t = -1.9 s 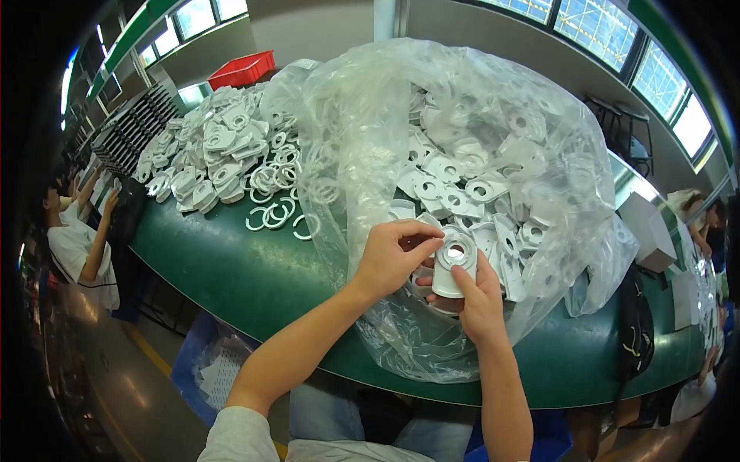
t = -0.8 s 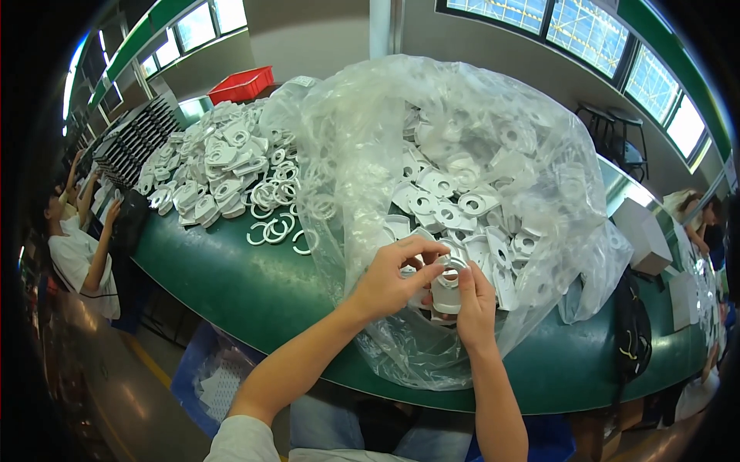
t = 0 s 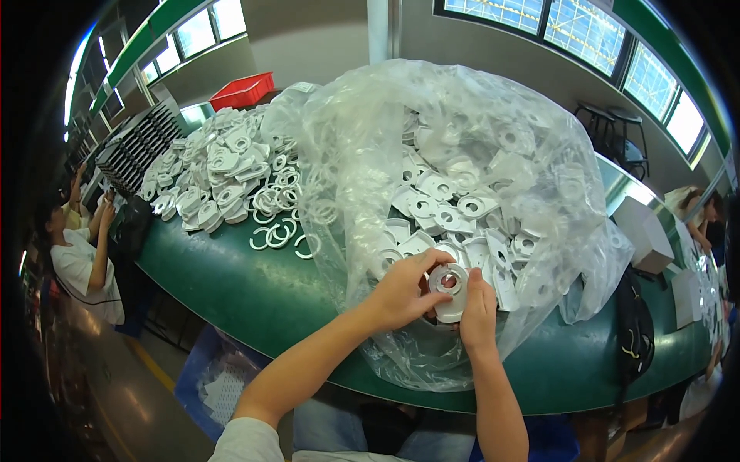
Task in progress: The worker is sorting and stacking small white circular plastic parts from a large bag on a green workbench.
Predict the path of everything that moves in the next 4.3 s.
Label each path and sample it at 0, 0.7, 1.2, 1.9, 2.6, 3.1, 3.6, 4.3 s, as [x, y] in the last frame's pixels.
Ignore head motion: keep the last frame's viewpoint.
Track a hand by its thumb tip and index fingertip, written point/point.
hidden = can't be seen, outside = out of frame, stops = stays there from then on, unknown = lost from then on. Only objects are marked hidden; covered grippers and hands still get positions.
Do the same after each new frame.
white plastic plate with round hole: [449, 291] [457, 284] [287, 267] hidden hidden hidden hidden hidden
white plastic plate with round hole: hidden hidden hidden hidden [448, 255] [414, 257] [451, 272] [440, 261]
left hand: [446, 287]/[450, 264] [445, 291]/[457, 266] [270, 258]/[273, 252] [399, 211]/[408, 197] [562, 281]/[570, 273] [583, 281]/[577, 276] [432, 250]/[429, 245] [299, 251]/[296, 247]
right hand: [477, 270]/[449, 282] [457, 293]/[452, 273] [464, 275]/[452, 268] [467, 286]/[453, 289] [451, 275]/[457, 262] [415, 272]/[421, 256] [456, 269]/[450, 258] [446, 256]/[438, 250]

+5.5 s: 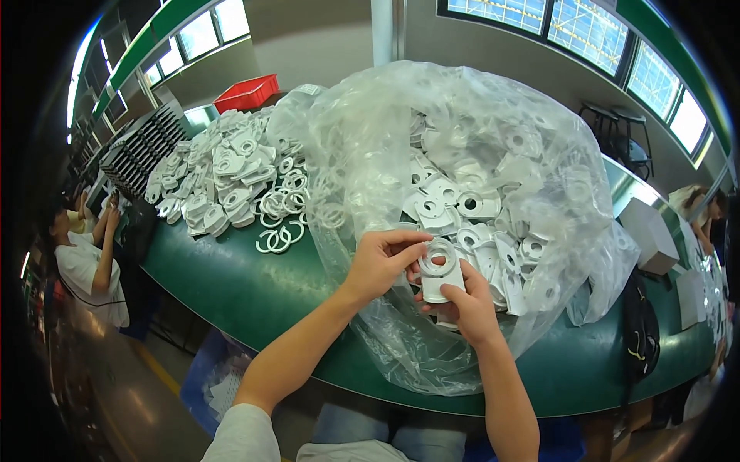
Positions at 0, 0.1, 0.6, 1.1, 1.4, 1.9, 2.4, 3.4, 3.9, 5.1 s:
white plastic plate with round hole: [441, 273] [442, 272] [447, 273] [447, 270] [449, 271] [448, 276] [442, 279] [438, 294] [437, 294] [346, 260]
left hand: [422, 249]/[430, 239] [424, 250]/[432, 239] [429, 254]/[436, 238] [426, 258]/[438, 241] [431, 254]/[440, 242] [429, 258]/[435, 252] [433, 264]/[443, 257] [435, 274]/[437, 267] [433, 270]/[435, 269] [324, 241]/[328, 230]
right hand: [443, 286]/[433, 260] [444, 282]/[435, 260] [450, 273]/[440, 259] [451, 273]/[440, 257] [451, 274]/[442, 258] [454, 273]/[443, 262] [449, 271]/[435, 275] [450, 270]/[439, 289] [449, 276]/[441, 291] [454, 281]/[446, 271]

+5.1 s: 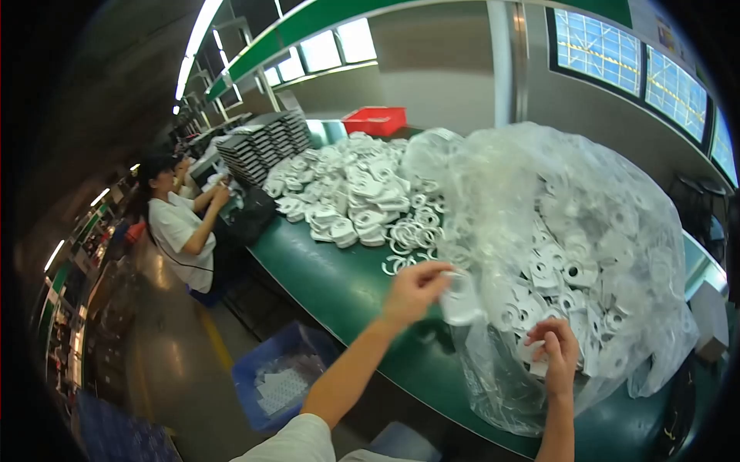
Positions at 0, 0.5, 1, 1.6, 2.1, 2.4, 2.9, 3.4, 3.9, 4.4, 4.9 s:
white plastic plate with round hole: hidden hidden [543, 352] [543, 352] [543, 355] [544, 354] [542, 346] [601, 422] [603, 405] [541, 334] [533, 331]
white C-shaped plastic ring: [407, 269] [407, 269] [407, 269] [407, 269] [407, 269] [407, 269] [407, 269] [407, 269] [407, 269] [407, 269] [391, 256]
left hand: [446, 278]/[450, 270] [340, 193]/[337, 183] [529, 290]/[537, 286] [528, 307]/[536, 305] [520, 345]/[540, 346] [521, 349]/[540, 347] [541, 335]/[549, 328] [635, 359]/[633, 354] [585, 397]/[609, 393] [508, 345]/[544, 331] [400, 255]/[398, 249]
right hand: [545, 334]/[540, 325] [537, 343]/[532, 343] unknown

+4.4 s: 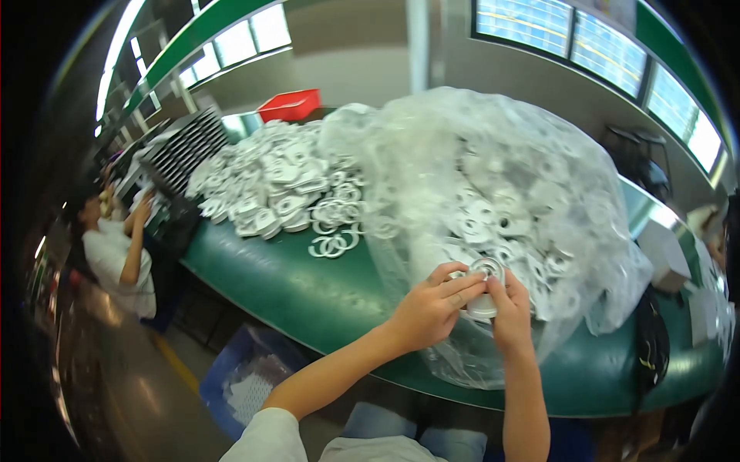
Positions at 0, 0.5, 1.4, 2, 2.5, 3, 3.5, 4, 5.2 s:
white C-shaped plastic ring: [333, 246] [317, 238] [478, 254] [486, 271] [487, 273] hidden hidden hidden hidden
left hand: [453, 305]/[486, 285] [327, 235]/[323, 229] [460, 269]/[471, 256] [457, 294]/[481, 281] [456, 295]/[481, 285] [465, 303]/[481, 287] [474, 305]/[484, 286] [467, 269]/[471, 262] [471, 271]/[477, 262]
right hand: [491, 278]/[481, 270] [481, 277]/[470, 272] [495, 270]/[464, 271] [501, 269]/[476, 269] [501, 268]/[477, 268] [499, 270]/[486, 268] [500, 271]/[490, 267] [503, 268]/[480, 268] [486, 277]/[470, 276]

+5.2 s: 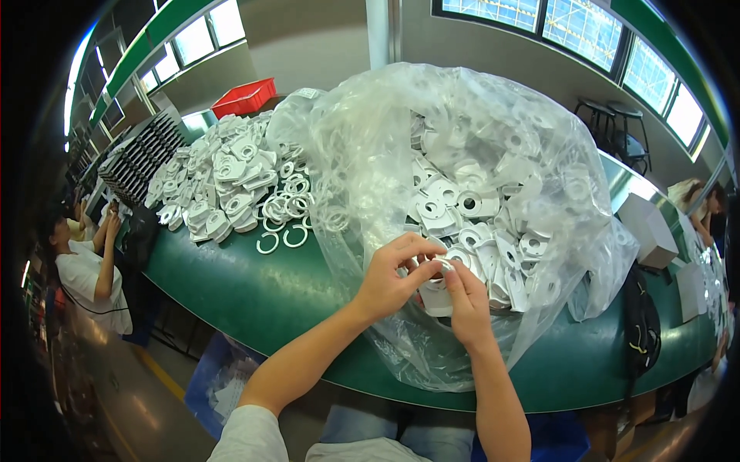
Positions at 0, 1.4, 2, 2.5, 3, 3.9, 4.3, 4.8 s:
white plastic plate with round hole: [437, 289] [273, 252] hidden hidden hidden hidden hidden hidden
white plastic plate with round hole: hidden hidden [442, 219] [438, 278] [409, 279] [396, 273] [396, 277] [417, 272]
small white plastic washer: hidden hidden hidden hidden hidden hidden [575, 281] [472, 233]
left hand: [434, 262]/[440, 251] [247, 231]/[250, 230] [435, 232]/[433, 223] [421, 295]/[426, 286] [534, 309]/[546, 301] [571, 300]/[578, 278] [571, 296]/[580, 276] [467, 227]/[469, 216]
right hand: [452, 268]/[433, 267] [451, 274]/[464, 290] [441, 267]/[451, 286] [452, 259]/[434, 258] [422, 268]/[415, 258] [398, 266]/[397, 268] [403, 263]/[402, 263] [415, 278]/[418, 256]

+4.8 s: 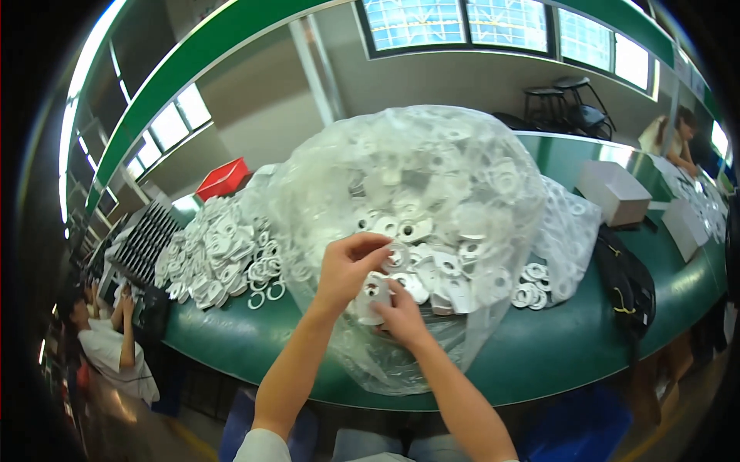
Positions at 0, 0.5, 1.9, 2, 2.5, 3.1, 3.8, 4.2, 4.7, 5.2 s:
white C-shaped plastic ring: [275, 291] [275, 291] [341, 270] [349, 277] [359, 287] [363, 289] [361, 288] [367, 281] [377, 283] [377, 283]
small white plastic washer: [395, 255] [379, 287] [378, 289] [378, 288] [379, 294] [373, 301] [375, 298] [380, 288] hidden hidden
left hand: [387, 252]/[390, 242] [365, 308]/[374, 297] [345, 260]/[347, 245] [349, 266]/[352, 252] [360, 274]/[363, 271] [375, 288]/[376, 281] [373, 284]/[371, 279] [358, 272]/[360, 268] [368, 281]/[371, 271] [368, 282]/[372, 270]
right hand: [370, 305]/[371, 286] [384, 300]/[383, 282] [388, 292]/[379, 287] [384, 300]/[378, 287] [383, 310]/[378, 288] [380, 318]/[371, 296] [376, 308]/[371, 291] [381, 299]/[377, 284] stops

